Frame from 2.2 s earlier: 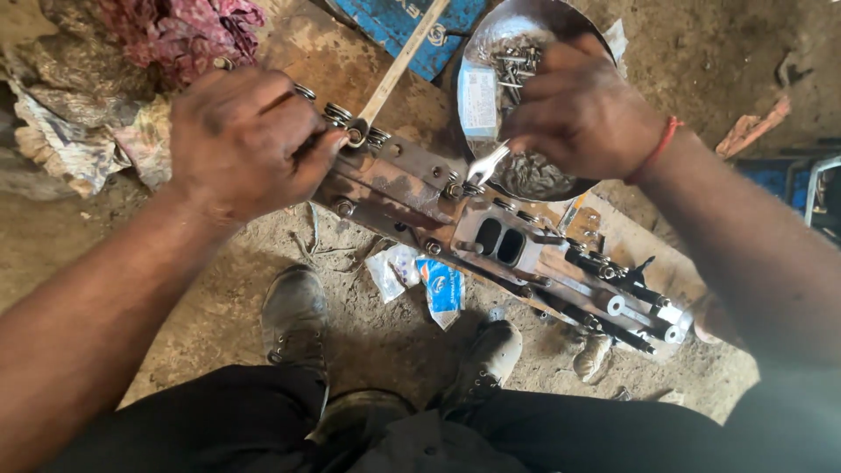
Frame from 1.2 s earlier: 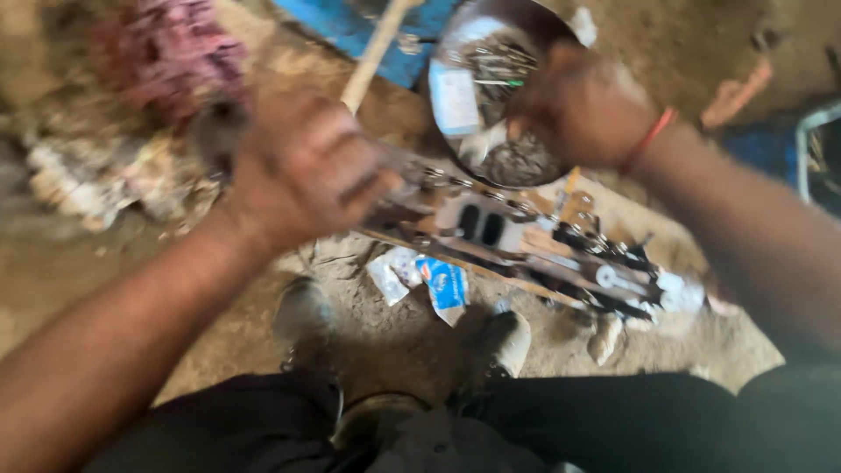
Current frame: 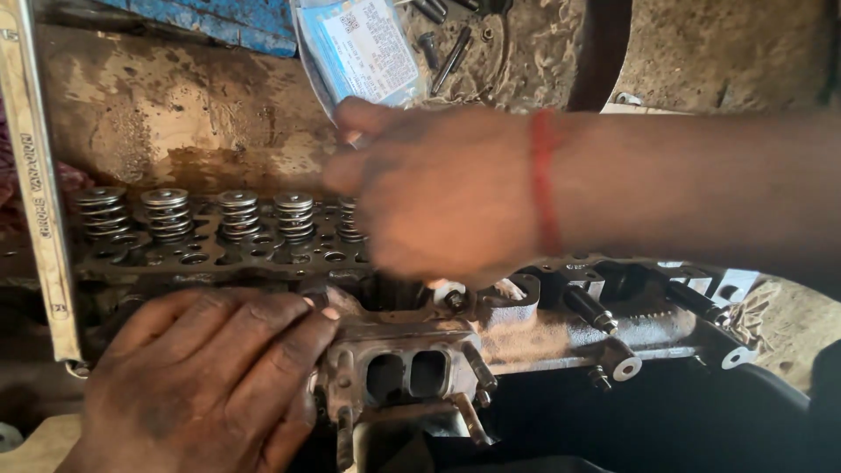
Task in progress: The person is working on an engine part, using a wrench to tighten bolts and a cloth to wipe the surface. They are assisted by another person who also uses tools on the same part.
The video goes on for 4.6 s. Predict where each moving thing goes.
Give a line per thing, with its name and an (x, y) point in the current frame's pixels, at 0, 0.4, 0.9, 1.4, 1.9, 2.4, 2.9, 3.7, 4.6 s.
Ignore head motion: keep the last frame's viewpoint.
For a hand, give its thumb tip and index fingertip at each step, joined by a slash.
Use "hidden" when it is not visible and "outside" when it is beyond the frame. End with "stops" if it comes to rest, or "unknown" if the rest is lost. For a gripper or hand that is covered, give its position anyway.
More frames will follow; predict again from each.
small open-end wrench: (440, 282) (527, 240) (506, 265) (500, 246) (434, 284) (459, 289) (453, 281) hidden (452, 305)
left hand: (303, 382)/(313, 327) (311, 370)/(306, 338) (301, 364)/(299, 331) (306, 360)/(300, 332) (312, 379)/(308, 339) (317, 392)/(318, 348) (316, 391)/(316, 343) (314, 384)/(321, 344) (329, 385)/(338, 342)
right hand: (459, 275)/(475, 248) (514, 266)/(513, 239) (508, 278)/(467, 293) (485, 256)/(464, 268) (458, 260)/(443, 273) (486, 275)/(491, 273) (470, 253)/(472, 266) (513, 274)/(480, 267) (439, 288)/(447, 293)

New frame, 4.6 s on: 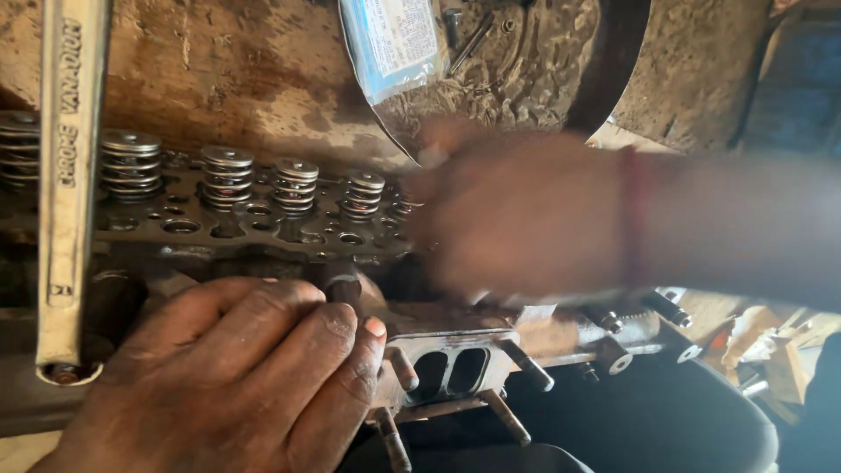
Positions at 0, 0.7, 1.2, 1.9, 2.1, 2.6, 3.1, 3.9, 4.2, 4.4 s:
small open-end wrench: (476, 297) (493, 258) (510, 242) (476, 289) (477, 290) (478, 279) (481, 288) (485, 284) (487, 271) (484, 261)
left hand: (346, 378)/(355, 331) (318, 415)/(329, 345) (331, 410)/(343, 342) (323, 410)/(333, 365) (322, 419)/(334, 377) (330, 393)/(329, 386) (356, 419)/(337, 386) (355, 415)/(349, 369) (335, 419)/(340, 375) (354, 389)/(364, 353)
right hand: (462, 279)/(472, 284) (490, 234)/(531, 199) (499, 215)/(551, 190) (417, 269)/(457, 225) (426, 258)/(469, 221) (430, 253)/(478, 214) (444, 255)/(487, 216) (468, 244)/(508, 207) (456, 243)/(491, 203) (470, 207)/(521, 179)

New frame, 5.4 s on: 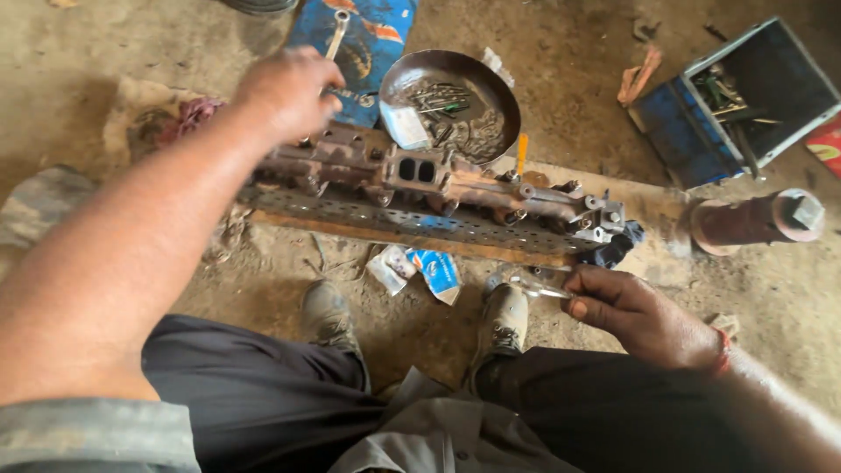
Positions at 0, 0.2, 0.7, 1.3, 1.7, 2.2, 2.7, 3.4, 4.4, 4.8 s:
small open-end wrench: (552, 292) (551, 266) (515, 256) (404, 93) (410, 106) (408, 122) (407, 133) (405, 119) (421, 125) (414, 123)
long ring wrench: (331, 55) (331, 55) (319, 73) (436, 103) (403, 169) (387, 211) (336, 196) (316, 183) (331, 194) (353, 214)
left hand: (339, 114)/(338, 95) (308, 116)/(306, 100) (328, 59)/(331, 81) (450, 106)/(453, 134) (405, 144)/(389, 137) (360, 115)/(352, 114) (407, 154)/(405, 147) (401, 150)/(400, 146) (397, 156)/(398, 157) (407, 156)/(406, 154)
right hand: (573, 306)/(563, 307) (578, 282)/(563, 279) (538, 264)/(532, 252) (430, 155)/(439, 133) (429, 182)/(436, 179) (407, 227)/(400, 229) (346, 227)/(335, 232) (327, 215)/(325, 220) (332, 226)/(321, 243) (346, 246)/(336, 269)

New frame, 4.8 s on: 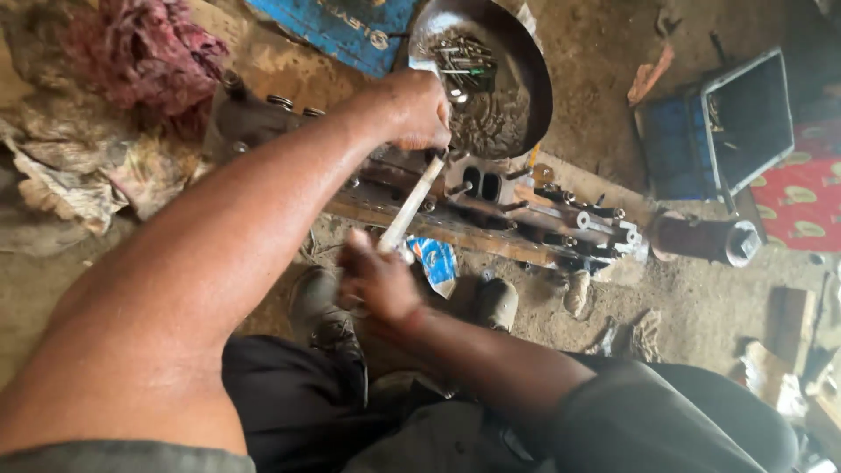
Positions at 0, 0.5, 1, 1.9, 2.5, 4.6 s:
small open-end wrench: (453, 96) (453, 100) (467, 117) (449, 102) (468, 118) hidden
long ring wrench: (399, 226) (430, 235) (415, 243) (434, 236) (408, 245) (410, 283)
left hand: (437, 136)/(434, 131) (429, 130)/(423, 122) (437, 148)/(432, 146) (432, 142)/(420, 125) (441, 145)/(436, 142) (431, 129)/(406, 111)
right hand: (360, 241)/(344, 265) (407, 249)/(392, 275) (392, 245)/(368, 275) (410, 265)/(401, 288) (377, 257)/(370, 285) (410, 294)/(400, 311)

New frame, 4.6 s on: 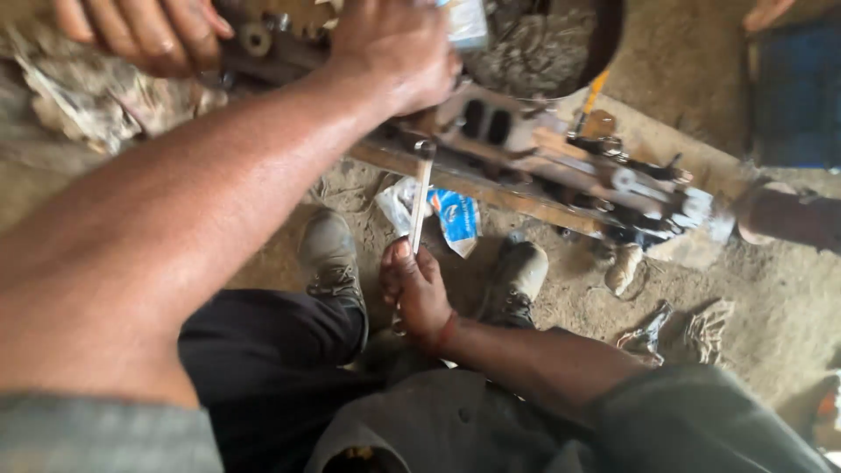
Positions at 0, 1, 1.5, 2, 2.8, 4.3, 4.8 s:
long ring wrench: (415, 234) (392, 192) (369, 193) (571, 194) (552, 213) (651, 202) (621, 229)
right hand: (413, 246)/(401, 262) (393, 213)/(407, 234) (387, 223)/(398, 224) (575, 183)/(563, 207) (546, 244)/(561, 234) (671, 220)/(688, 234) (643, 248)/(634, 247)

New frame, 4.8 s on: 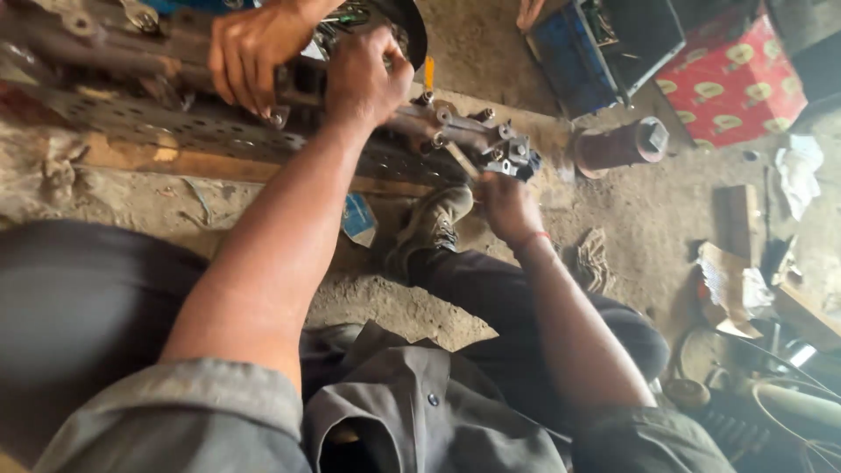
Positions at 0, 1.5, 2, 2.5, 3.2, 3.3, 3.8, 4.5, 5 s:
long ring wrench: (470, 171) (483, 150) (500, 111) (539, 167) (531, 183) (528, 183) (541, 185) (537, 173) (552, 168)
right hand: (488, 178)/(487, 185) (489, 148)/(515, 153) (516, 134)/(520, 141) (555, 167)/(563, 191) (540, 189)/(545, 205) (542, 192)/(542, 210) (537, 201)/(531, 216) (551, 176)/(555, 187) (564, 174)/(575, 191)

